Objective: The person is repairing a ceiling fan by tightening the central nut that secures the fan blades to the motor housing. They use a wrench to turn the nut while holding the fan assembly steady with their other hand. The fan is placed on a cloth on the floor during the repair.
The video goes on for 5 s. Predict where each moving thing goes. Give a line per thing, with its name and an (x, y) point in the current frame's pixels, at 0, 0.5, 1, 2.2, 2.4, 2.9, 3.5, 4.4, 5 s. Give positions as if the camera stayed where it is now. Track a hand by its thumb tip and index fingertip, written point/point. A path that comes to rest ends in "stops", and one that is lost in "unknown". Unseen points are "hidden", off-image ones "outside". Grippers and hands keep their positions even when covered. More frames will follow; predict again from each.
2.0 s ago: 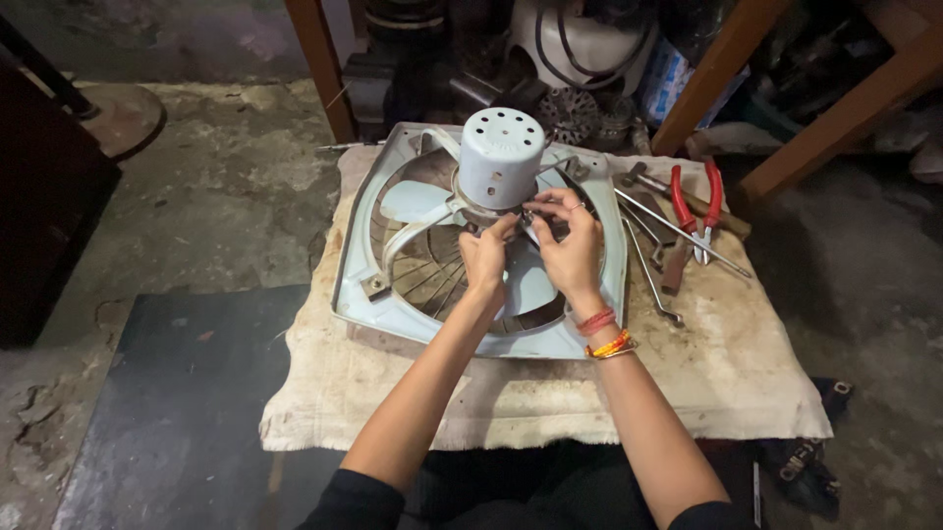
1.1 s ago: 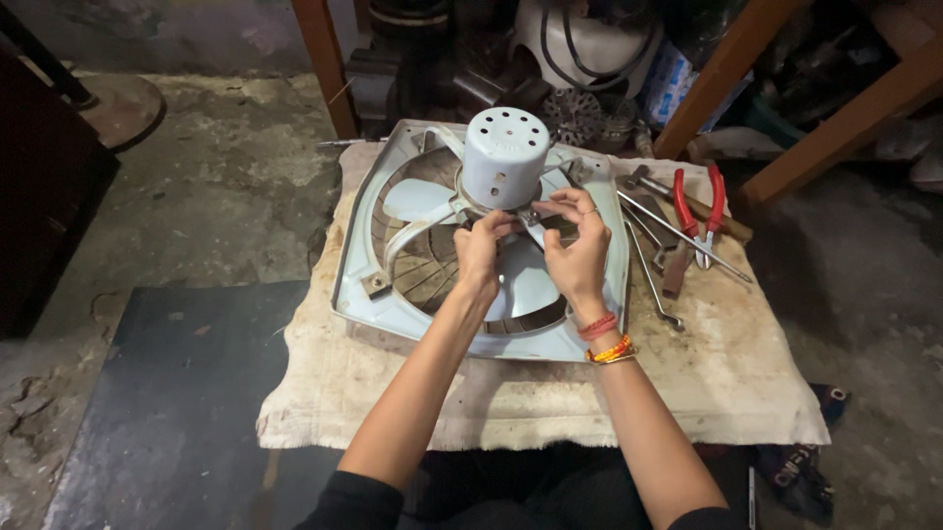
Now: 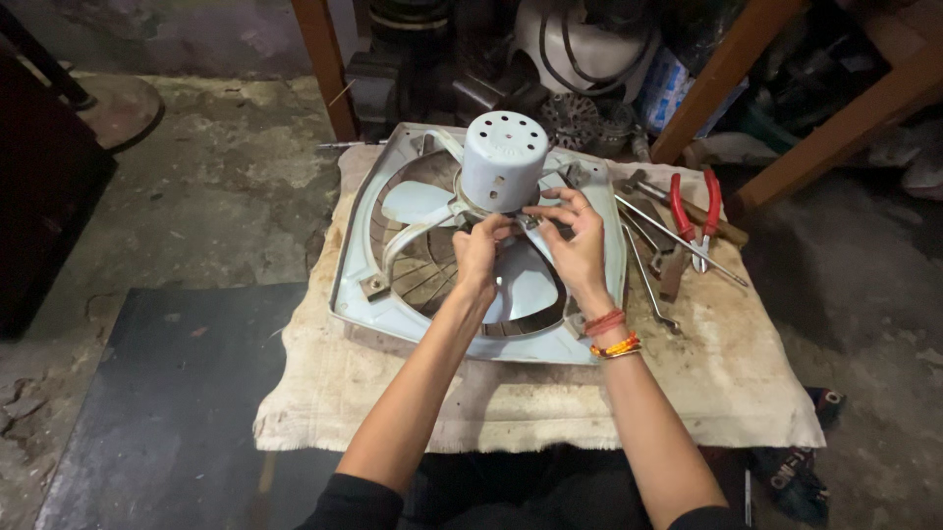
right hand: (539, 223)/(544, 194) (552, 216)/(552, 185) (555, 265)/(554, 247) (450, 371)/(443, 358) (457, 368)/(449, 350) (462, 377)/(464, 372) (527, 250)/(518, 232) (527, 222)/(524, 213) (531, 226)/(528, 211)

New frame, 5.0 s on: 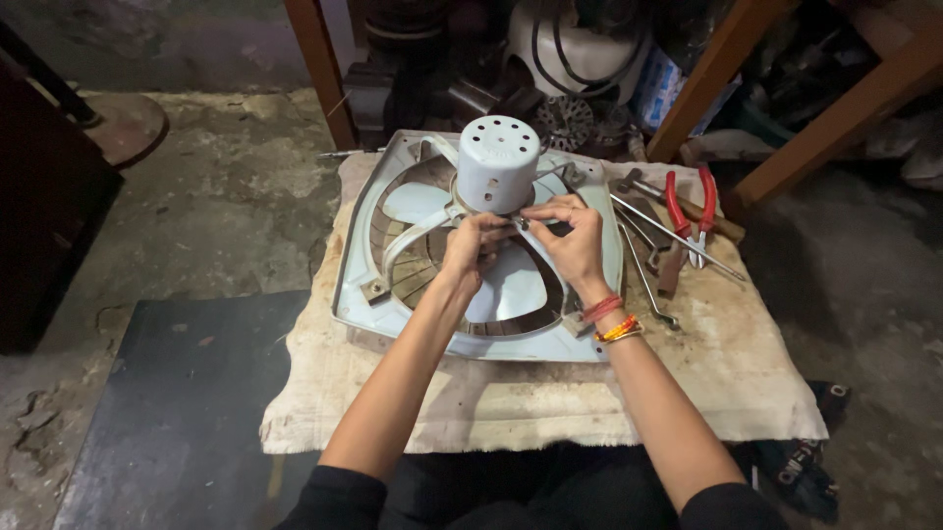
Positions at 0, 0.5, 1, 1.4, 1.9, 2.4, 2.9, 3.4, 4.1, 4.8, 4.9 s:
right hand: (531, 228)/(528, 214) (531, 226)/(531, 207) (538, 226)/(531, 208) (532, 229)/(528, 218) (528, 227)/(524, 211) (523, 225)/(525, 219) (522, 220)/(525, 215) (526, 224)/(522, 212) (549, 213)/(530, 213) (569, 205)/(549, 216) (567, 207)/(546, 210)

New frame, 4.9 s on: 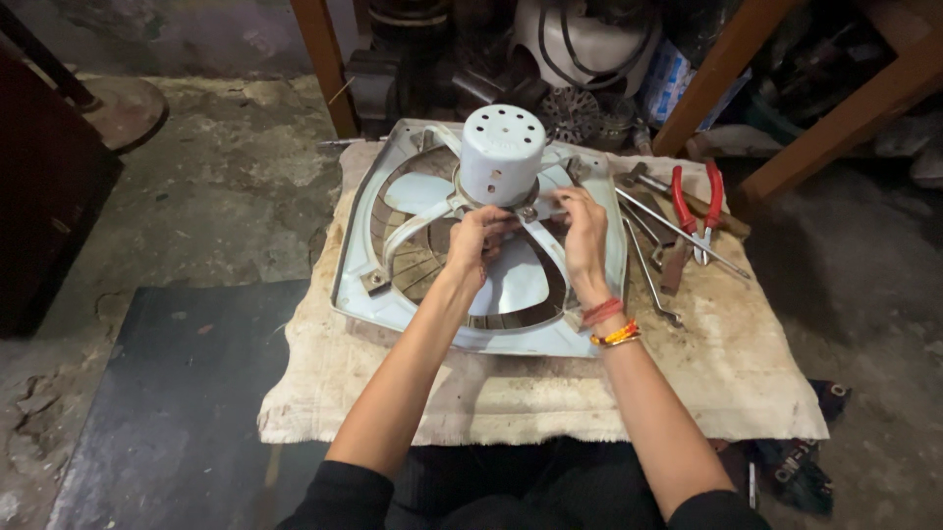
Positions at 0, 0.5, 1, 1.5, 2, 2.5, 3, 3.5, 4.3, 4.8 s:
short dark bolt: hidden hidden hidden hidden hidden hidden hidden hidden (402, 216) (397, 242)
left hand: (500, 214)/(506, 218) (497, 213)/(502, 220) (501, 211)/(508, 217) (500, 212)/(507, 218) (500, 209)/(507, 215) (500, 211)/(506, 216) (497, 214)/(505, 216) (501, 212)/(508, 218) (403, 217)/(401, 216) (401, 239)/(403, 255)
right hand: (570, 200)/(549, 202) (569, 200)/(548, 208) (565, 208)/(546, 199) (565, 207)/(546, 202) (561, 211)/(537, 204) (539, 221)/(529, 202) (533, 218)/(528, 203) (540, 221)/(531, 204) (578, 244)/(559, 247) (580, 210)/(574, 207)

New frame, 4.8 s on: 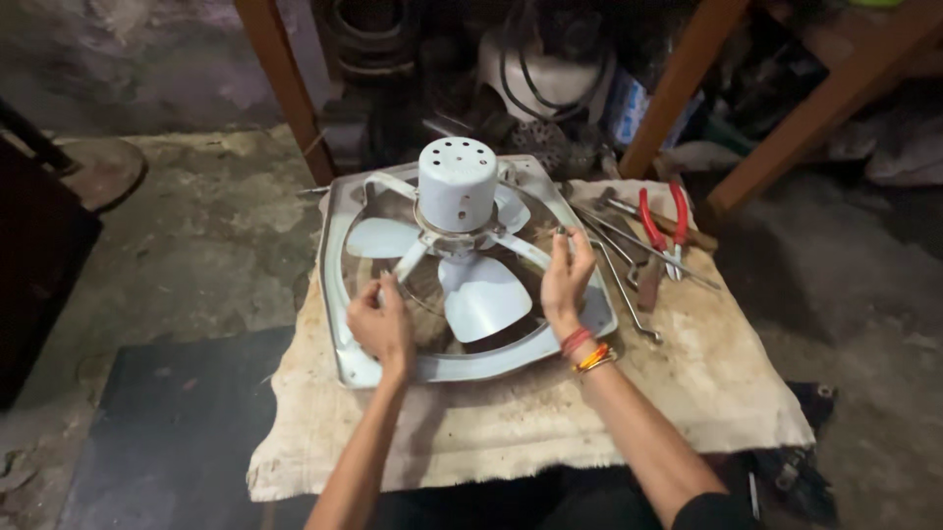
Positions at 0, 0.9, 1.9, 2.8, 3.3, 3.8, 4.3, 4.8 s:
pale blue exhaust fan: (457, 253) (452, 261) (434, 267) (435, 281) (433, 277) (432, 278) (444, 262) (444, 262)
short dark bolt: (383, 278) (350, 212) hidden (334, 278) (336, 277) (334, 278) (419, 268) (511, 257)
long steel rod tool: (648, 247) (648, 247) (648, 247) (626, 255) (641, 253) (652, 279) stops
left hand: (387, 276)/(389, 291) (352, 214)/(335, 196) (323, 244)/(325, 262) (335, 277)/(338, 301) (337, 278)/(339, 303) (335, 277)/(338, 300) (428, 267)/(404, 244) (506, 256)/(505, 273)
right hand: (559, 233)/(554, 230) (585, 247)/(574, 246) (519, 144)/(533, 179) (626, 279)/(644, 261) (689, 278)/(691, 270) (693, 301)/(697, 286) (611, 275)/(609, 257) (523, 268)/(517, 252)

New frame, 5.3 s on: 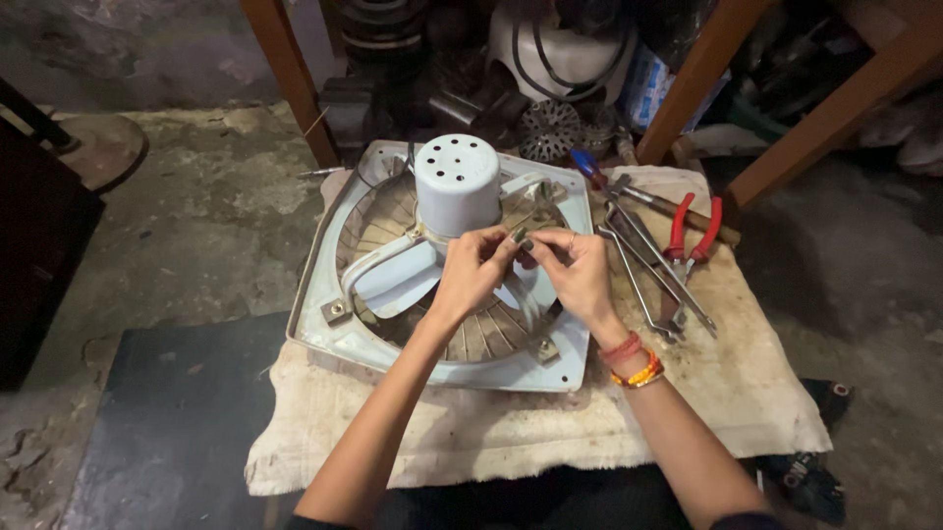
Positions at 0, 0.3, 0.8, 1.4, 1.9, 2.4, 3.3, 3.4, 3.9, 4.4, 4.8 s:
short dark bolt: (520, 238) (517, 223) stops
left hand: (514, 236)/(515, 256) (511, 224)/(519, 238) (514, 222)/(518, 239) (508, 223)/(511, 242) (508, 223)/(509, 243) (507, 222)/(512, 242) (510, 221)/(510, 247) (510, 219)/(513, 244) (509, 220)/(513, 243) (511, 224)/(509, 239) (512, 219)/(509, 235)
right hand: (530, 243)/(523, 237) (529, 235)/(521, 224) stops

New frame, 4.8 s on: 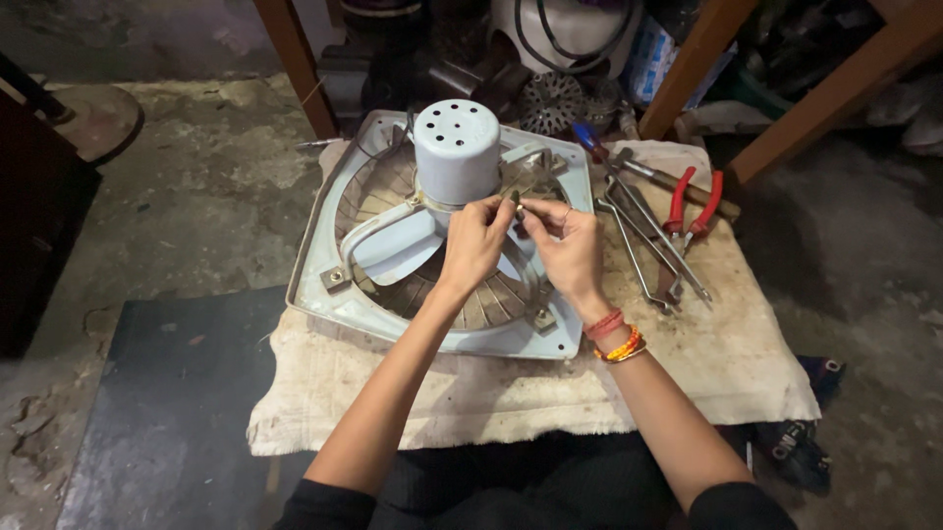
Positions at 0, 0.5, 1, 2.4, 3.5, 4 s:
short dark bolt: (516, 202) (515, 194) (515, 191) (526, 203) (483, 221) (488, 221)
left hand: (511, 196)/(508, 213) (511, 188)/(511, 201) (510, 186)/(511, 194) (522, 205)/(525, 187) (480, 222)/(471, 221) (486, 222)/(487, 211)
right hand: (527, 216)/(524, 198) (524, 204)/(518, 189) (525, 198)/(519, 186) (537, 210)/(537, 194) (501, 242)/(516, 193) (499, 240)/(504, 203)

